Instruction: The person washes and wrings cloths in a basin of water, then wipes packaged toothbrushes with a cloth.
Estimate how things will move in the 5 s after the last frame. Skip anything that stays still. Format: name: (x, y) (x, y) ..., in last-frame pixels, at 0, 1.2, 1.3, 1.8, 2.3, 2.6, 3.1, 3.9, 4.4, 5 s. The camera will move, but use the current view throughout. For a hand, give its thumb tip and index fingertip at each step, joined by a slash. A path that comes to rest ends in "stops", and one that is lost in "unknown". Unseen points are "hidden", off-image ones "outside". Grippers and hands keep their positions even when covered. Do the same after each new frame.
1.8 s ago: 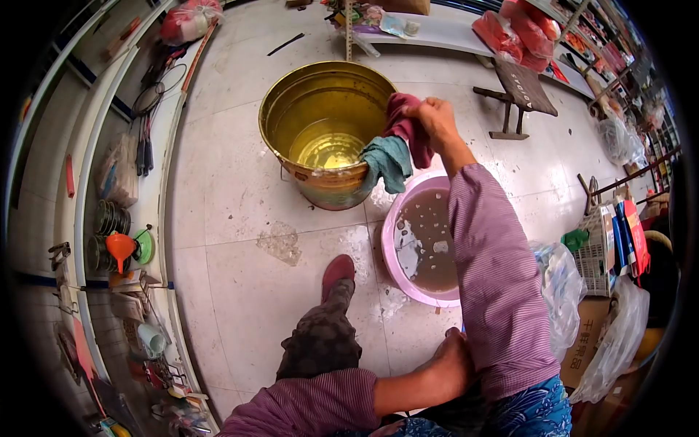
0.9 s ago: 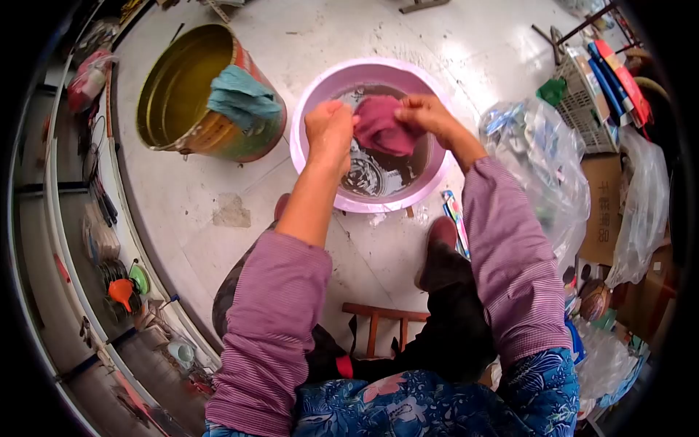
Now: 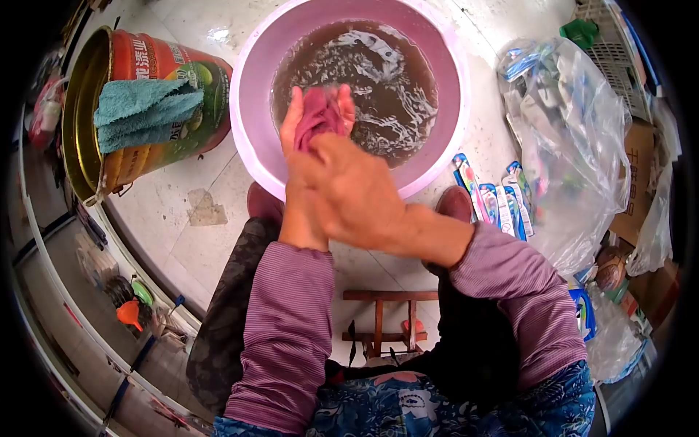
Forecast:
dark pink cloth: (318, 118) (322, 121) (312, 119) (346, 136) (331, 106) (306, 125) (355, 118) (313, 128) (329, 107) (436, 281)
left hand: (299, 89)/(330, 89) (288, 92)/(330, 90) (290, 94)/(327, 91) (313, 94)/(335, 85) (307, 107)/(303, 119) (289, 97)/(310, 97) (319, 90)/(341, 81) (302, 93)/(322, 99) (279, 47)/(319, 30) unknown
right hand: (308, 194)/(312, 176) (308, 142)/(315, 125) (298, 182)/(299, 168) (322, 80)/(335, 78) (363, 112)/(368, 81) (302, 191)/(285, 161) (340, 68)/(357, 77) (303, 186)/(309, 168) (275, 41)/(327, 51) (445, 363)/outside

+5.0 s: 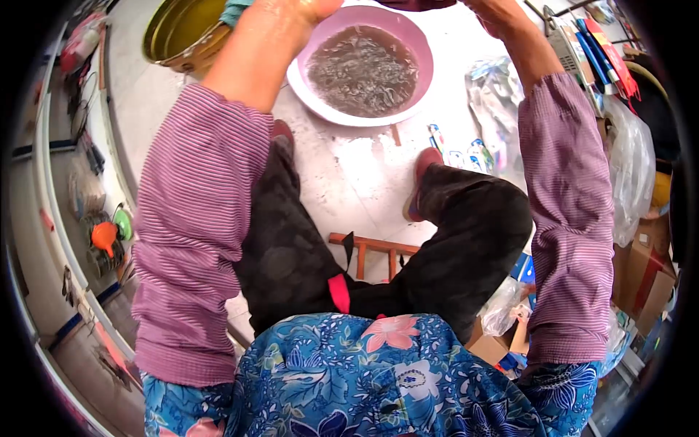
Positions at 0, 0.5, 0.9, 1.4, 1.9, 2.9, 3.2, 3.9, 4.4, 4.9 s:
dark pink cloth: (415, 4) (397, 4) (401, 10) (406, 18) (432, 15) (421, 12) (377, 34) (418, 45) (419, 43) (421, 22)
left hand: outside outside outside outside outside (377, 13)/(402, 66) outside/(376, 9) outside/(426, 14) outside/(428, 20) (424, 73)/(399, 21)
right hand: outside (439, 18)/(418, 18) (449, 17)/outside (445, 34)/(431, 22) (503, 4)/outside outside (409, 73)/(412, 54) (441, 4)/(435, 8) outside/(407, 2) (402, 17)/(407, 25)

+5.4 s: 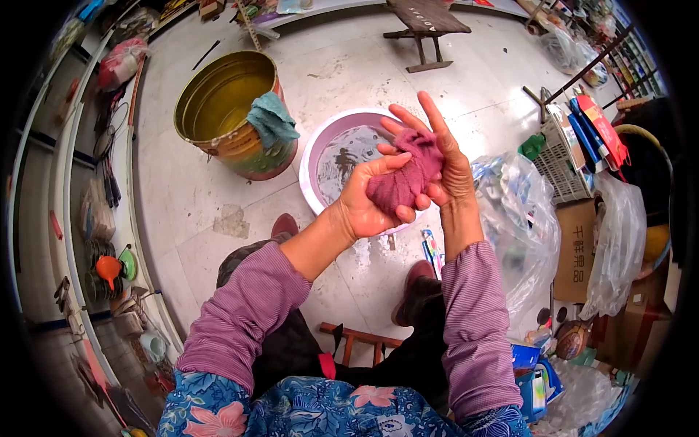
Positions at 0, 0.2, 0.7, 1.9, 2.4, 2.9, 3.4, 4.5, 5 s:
dark pink cloth: (405, 175) (406, 184) (406, 180) (398, 167) (408, 158) (407, 173) (401, 180) (395, 181) (412, 158)
left hand: (401, 154)/(433, 170) (414, 163)/(432, 178) (402, 190)/(390, 178) (408, 188)/(399, 188) (414, 166)/(418, 175) (397, 157)/(427, 188) (411, 205)/(404, 195) (398, 187)/(383, 182) (416, 183)/(390, 162)
right hand: (448, 130)/(417, 98) (403, 138)/(397, 114) (404, 146)/(403, 135) (396, 125)/(390, 131) (438, 99)/(403, 107) (443, 142)/(426, 81) (406, 112)/(392, 124) (407, 149)/(402, 150) (453, 121)/(426, 132)

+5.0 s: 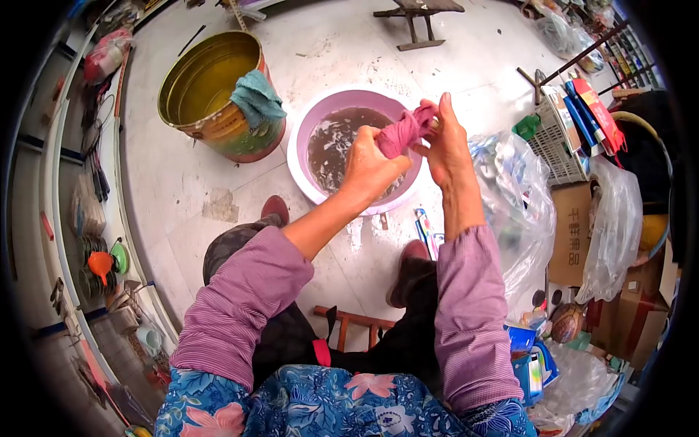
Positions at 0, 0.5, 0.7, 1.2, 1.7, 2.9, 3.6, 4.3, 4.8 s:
dark pink cloth: (404, 132) (396, 139) (394, 134) (384, 167) (409, 171) (384, 212) (366, 225) (421, 167) (400, 182)
left hand: (408, 159)/(381, 137) (371, 121)/(387, 130) (352, 107)/(372, 113) (368, 99)/(388, 105) (405, 126)/(408, 126) (386, 182)/(413, 191) (367, 111)/(378, 123) (427, 177)/(436, 171) (351, 114)/(346, 103)
right hand: (448, 94)/(419, 106) (439, 123)/(423, 114) (457, 127)/(442, 117) (410, 153)/(405, 153) (442, 136)/(433, 142) (304, 246)/(316, 237) (375, 213)/(374, 215) (468, 115)/(446, 103) (419, 128)/(401, 126)

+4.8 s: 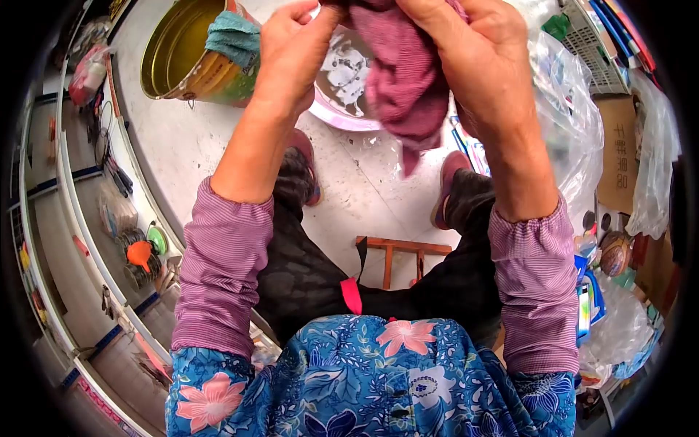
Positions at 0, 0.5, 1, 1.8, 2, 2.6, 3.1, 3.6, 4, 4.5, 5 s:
dark pink cloth: (406, 71) (361, 75) (289, 69) (280, 61) (283, 60) (334, 55) (450, 115) (393, 68) (373, 108) (482, 116) (494, 131)
left hand: (326, 10)/(320, 2) (332, 35)/(367, 29) (259, 63)/(293, 49) (231, 58)/(264, 41) (236, 48)/(269, 32) (335, 44)/(351, 14) (446, 149)/(450, 88) (318, 62)/(377, 43) (312, 112)/(350, 78) (421, 94)/(465, 67) (475, 108)/(537, 86)
right hand: outside (375, 8)/(360, 47) (342, 230)/(330, 161) (347, 225)/(345, 207) (348, 183)/(356, 175) (339, 72)/(328, 27) (465, 95)/(450, 80) (407, 129)/(424, 124) (402, 171)/(458, 76) (516, 144)/(545, 102) (600, 246)/(611, 241)

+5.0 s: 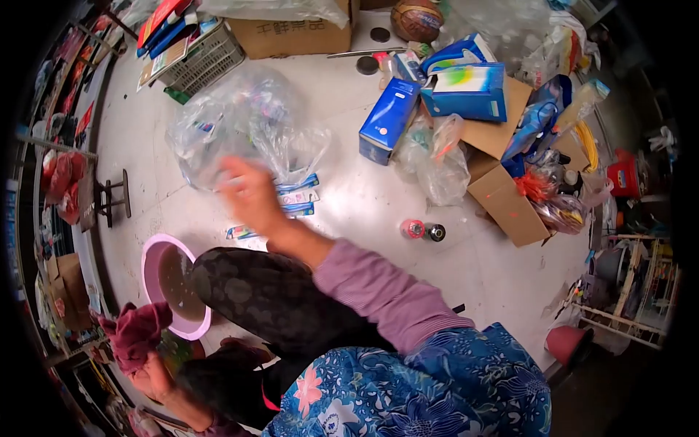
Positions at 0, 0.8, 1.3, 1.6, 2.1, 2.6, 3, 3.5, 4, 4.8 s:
dark pink cloth: (137, 331) (150, 332) (152, 339) (152, 340) (152, 343) (153, 341) (151, 341) (151, 337) (150, 339) (150, 331)
small clear plastic bag with orange print: (435, 160) (438, 154) (429, 167) (439, 160) (439, 164) (422, 166) (406, 186) (402, 191) stops
left hand: (121, 358)/(112, 335) (134, 354)/(124, 330) (135, 355)/(130, 335) (136, 356)/(129, 336) (136, 359)/(132, 341) (137, 359)/(134, 341) (137, 357)/(135, 341) (135, 353)/(131, 334) (131, 357)/(124, 336) (129, 343)/(126, 321)
right hand: (221, 188)/(222, 162) (435, 182)/(435, 181) (426, 209)/(427, 203) (469, 189)/(472, 184) (473, 186)/(470, 187) (394, 211)/(394, 207) (364, 229)/(370, 223) (427, 244)/(438, 230) (409, 240)/(420, 219) (418, 241)/(430, 233)

